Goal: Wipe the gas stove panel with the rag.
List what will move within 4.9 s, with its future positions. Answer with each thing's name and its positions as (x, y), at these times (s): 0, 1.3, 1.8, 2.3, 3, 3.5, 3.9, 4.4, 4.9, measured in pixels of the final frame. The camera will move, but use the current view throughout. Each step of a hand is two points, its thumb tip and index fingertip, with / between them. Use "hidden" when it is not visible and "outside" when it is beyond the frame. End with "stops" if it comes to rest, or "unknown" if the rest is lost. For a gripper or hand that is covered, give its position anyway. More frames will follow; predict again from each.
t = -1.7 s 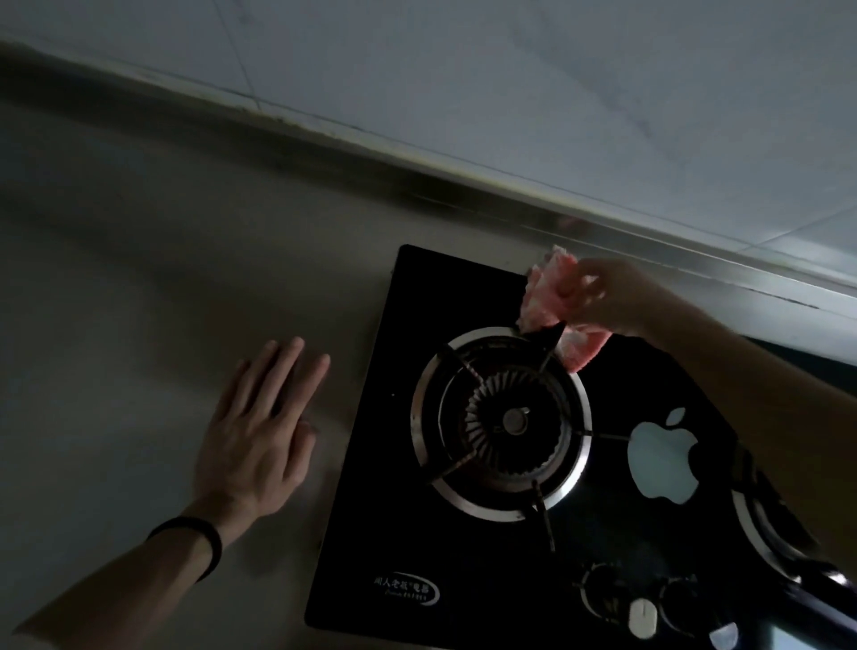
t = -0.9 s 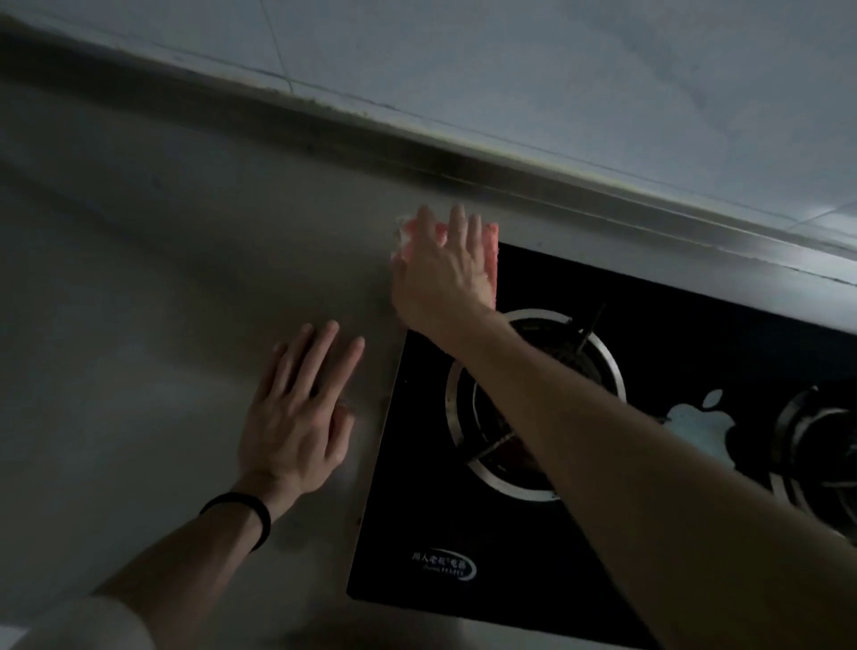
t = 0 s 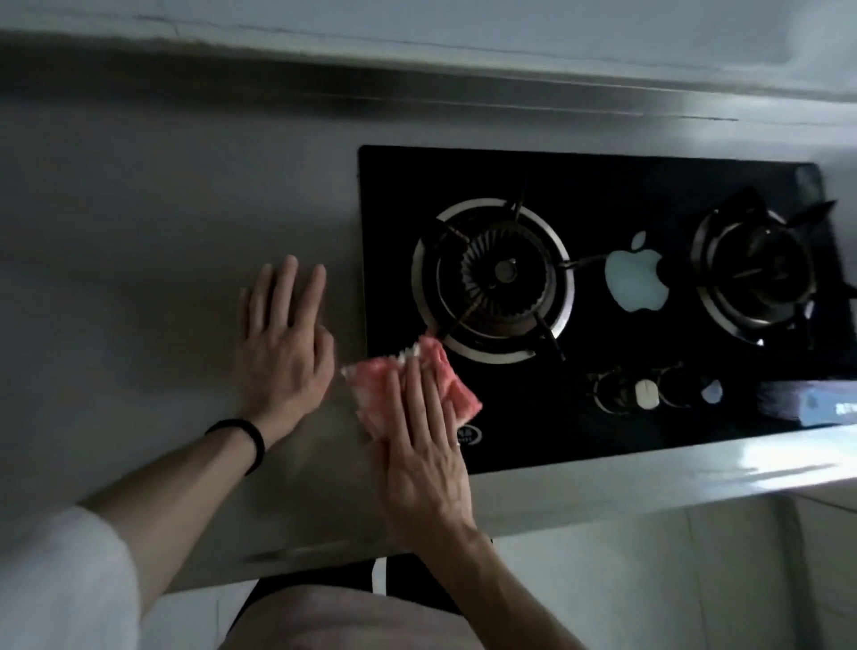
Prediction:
pink and white rag: (410, 389) (668, 416) (669, 416) (652, 433) (795, 468) (693, 480) (722, 468) (693, 457) (724, 426)
left hand: (318, 330)/(314, 272) (534, 455)/(562, 397) (532, 452)/(568, 398) (565, 451)/(575, 385) (563, 454)/(566, 386) (565, 453)/(572, 384) (566, 455)/(573, 385) (566, 453)/(573, 384) (565, 452)/(565, 380)
right hand: (381, 431)/(406, 370) (641, 421)/(652, 378) (648, 423)/(664, 379) (630, 459)/(651, 404) (753, 469)/(783, 444) (688, 521)/(685, 462) (705, 482)/(710, 444) (643, 482)/(668, 439) (708, 450)/(707, 410)

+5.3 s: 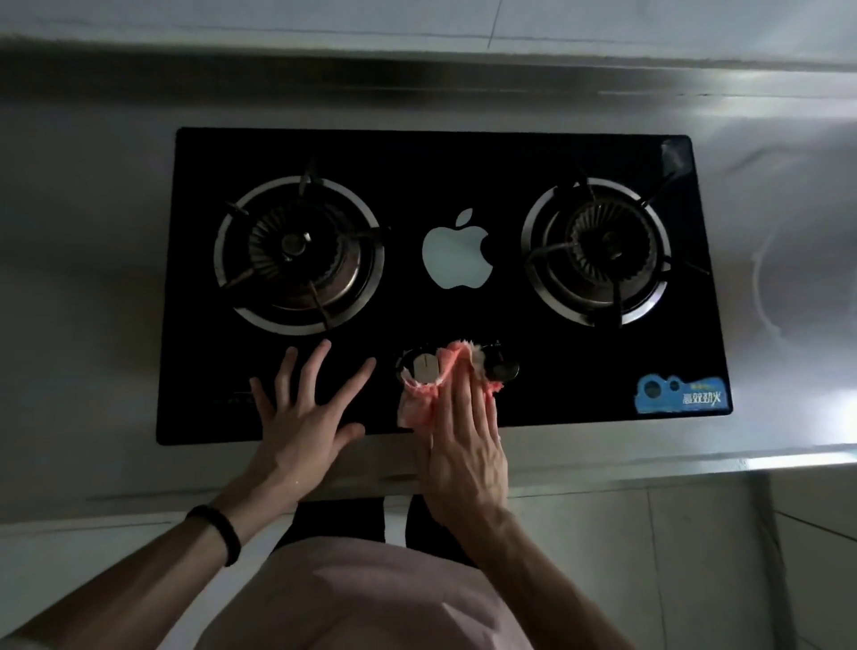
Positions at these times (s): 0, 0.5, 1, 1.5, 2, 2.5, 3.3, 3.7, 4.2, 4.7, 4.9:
pink and white rag: (450, 386) (557, 403) (581, 378) (633, 369) (653, 390) (727, 379) (752, 421) (648, 428) (785, 361) (816, 331) (807, 326)
left hand: (362, 430)/(367, 359) (359, 427)/(358, 354) (381, 443)/(388, 375) (558, 433)/(581, 374) (560, 412)/(594, 353) (556, 411)/(592, 352) (583, 415)/(598, 352) (590, 415)/(597, 352) (673, 393)/(670, 338) (716, 349)/(699, 302) (718, 324)/(689, 281)
right hand: (428, 415)/(459, 364) (533, 434)/(558, 395) (561, 415)/(585, 374) (612, 404)/(628, 360) (614, 424)/(638, 382) (685, 408)/(719, 370) (698, 443)/(738, 421) (595, 458)/(632, 434) (753, 383)/(759, 347) (824, 367)/(811, 331) (809, 334)/(801, 305)

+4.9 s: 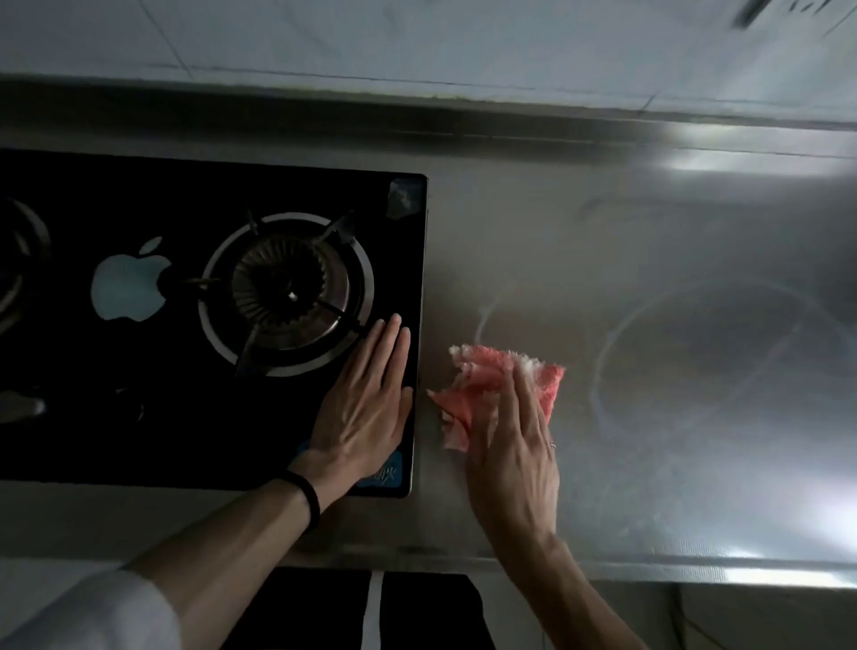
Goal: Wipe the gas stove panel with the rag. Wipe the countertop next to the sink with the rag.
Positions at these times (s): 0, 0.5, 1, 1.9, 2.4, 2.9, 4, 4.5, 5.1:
pink and white rag: (498, 394) (483, 286) (468, 215) (532, 216) (521, 406) (549, 226) (462, 476) (676, 504) (616, 257)
left hand: (408, 383)/(393, 330) (404, 390)/(400, 329) (400, 391)/(398, 328) (402, 392)/(397, 330) (403, 392)/(398, 330) (402, 392)/(397, 330) (405, 390)/(398, 329) (420, 383)/(408, 327) (506, 356)/(502, 302)
right hand: (482, 403)/(510, 368) (453, 296)/(472, 254) (439, 224)/(453, 185) (502, 217)/(518, 184) (481, 421)/(496, 372) (515, 225)/(535, 192) (424, 484)/(453, 435) (632, 505)/(654, 460) (578, 260)/(591, 220)

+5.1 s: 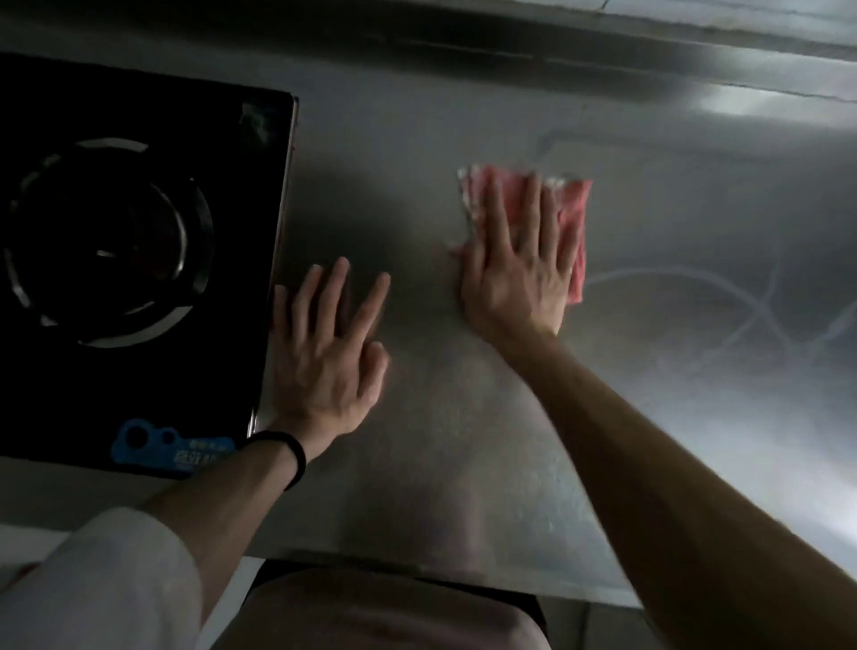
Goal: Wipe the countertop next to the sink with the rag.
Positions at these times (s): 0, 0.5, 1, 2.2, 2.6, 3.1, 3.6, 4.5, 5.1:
pink and white rag: (524, 232) (520, 385) (563, 220) (643, 127) (603, 380) (614, 321) (602, 244) (554, 523) (698, 530)
left hand: (373, 343)/(376, 277) (369, 346)/(372, 275) (370, 345)/(370, 275) (371, 345)/(372, 274) (369, 345)/(371, 275) (370, 340)/(371, 273) (371, 340)/(374, 275) (370, 342)/(369, 274) (545, 321)/(555, 257)
right hand: (471, 233)/(503, 177) (468, 396)/(489, 342) (510, 229)/(538, 171) (594, 136)/(623, 79) (556, 394)/(582, 342) (562, 322)/(597, 272) (556, 240)/(593, 191) (507, 526)/(537, 470) (649, 534)/(664, 476)

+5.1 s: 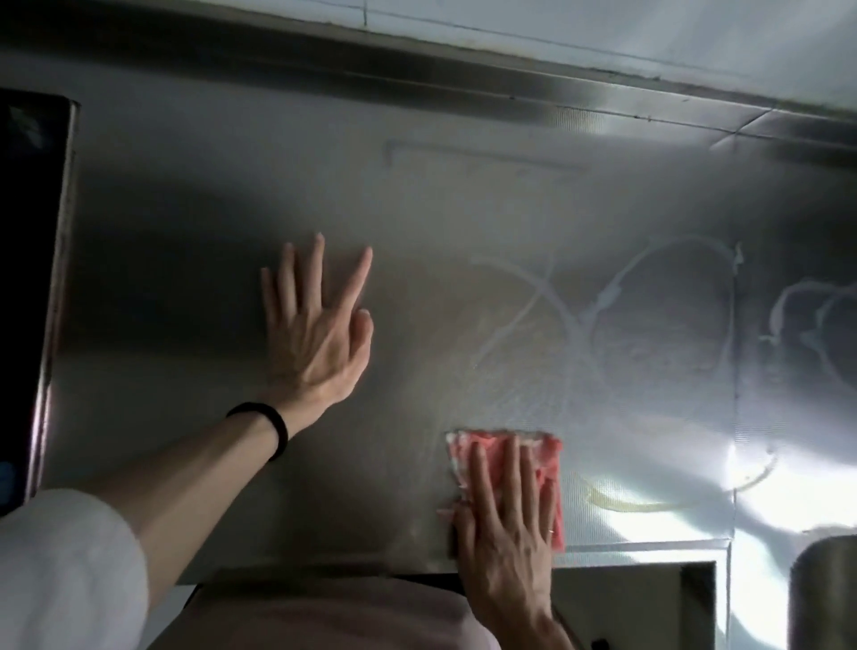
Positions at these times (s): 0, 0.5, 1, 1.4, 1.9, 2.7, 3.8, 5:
pink and white rag: (508, 490) (497, 156) (513, 465) (562, 149) (553, 500) (603, 179) (417, 475) (725, 228)
left hand: (357, 312)/(361, 251) (357, 313)/(359, 249) (359, 315)/(358, 250) (359, 314)/(358, 251) (357, 313)/(359, 250) (358, 311)/(359, 248) (357, 311)/(358, 253) (514, 315)/(513, 253)
right hand: (467, 501)/(483, 446) (458, 158)/(474, 110) (466, 486)/(482, 420) (522, 157)/(539, 109) (511, 512)/(523, 457) (565, 176)/(582, 133) (373, 494)/(394, 431) (694, 226)/(704, 183)

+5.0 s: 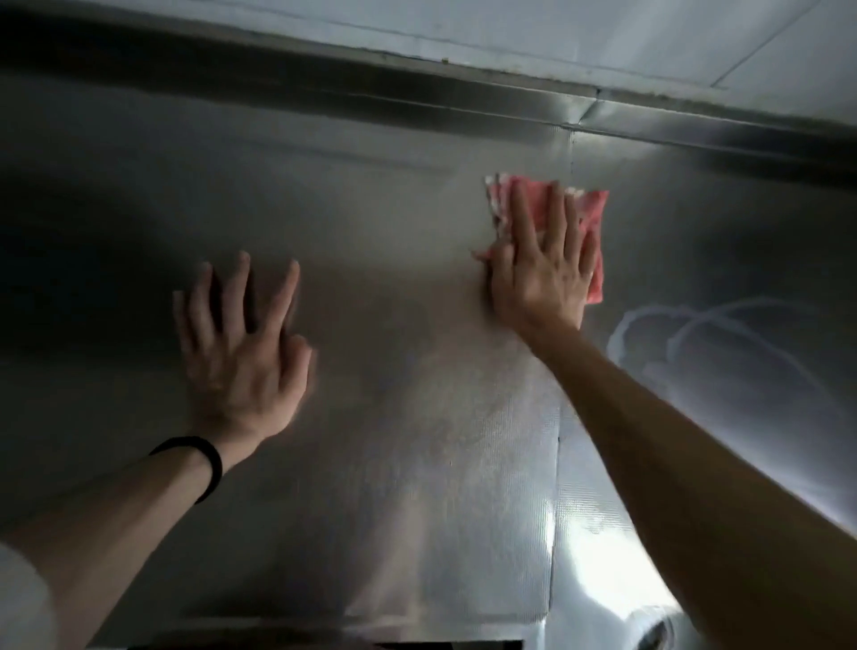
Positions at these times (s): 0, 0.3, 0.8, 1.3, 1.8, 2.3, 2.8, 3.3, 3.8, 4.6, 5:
pink and white rag: (546, 239) (551, 229) (512, 444) (473, 245) (463, 275) (464, 288) (493, 541) (314, 550) (450, 546) (634, 496) (627, 194)
left hand: (289, 336)/(281, 265) (289, 337)/(283, 267) (291, 338)/(282, 265) (291, 339)/(282, 266) (292, 338)/(282, 265) (292, 336)/(283, 264) (292, 337)/(285, 266) (295, 342)/(288, 271) (398, 352)/(404, 282) (522, 347)/(533, 284) (521, 345)/(530, 280)
right hand: (507, 236)/(526, 186) (506, 229)/(527, 179) (459, 453)/(475, 392) (420, 256)/(439, 195) (411, 288)/(420, 229) (420, 297)/(435, 240) (448, 542)/(475, 481) (254, 556)/(296, 496) (398, 549)/(433, 490) (588, 507)/(598, 450) (594, 188)/(602, 140)

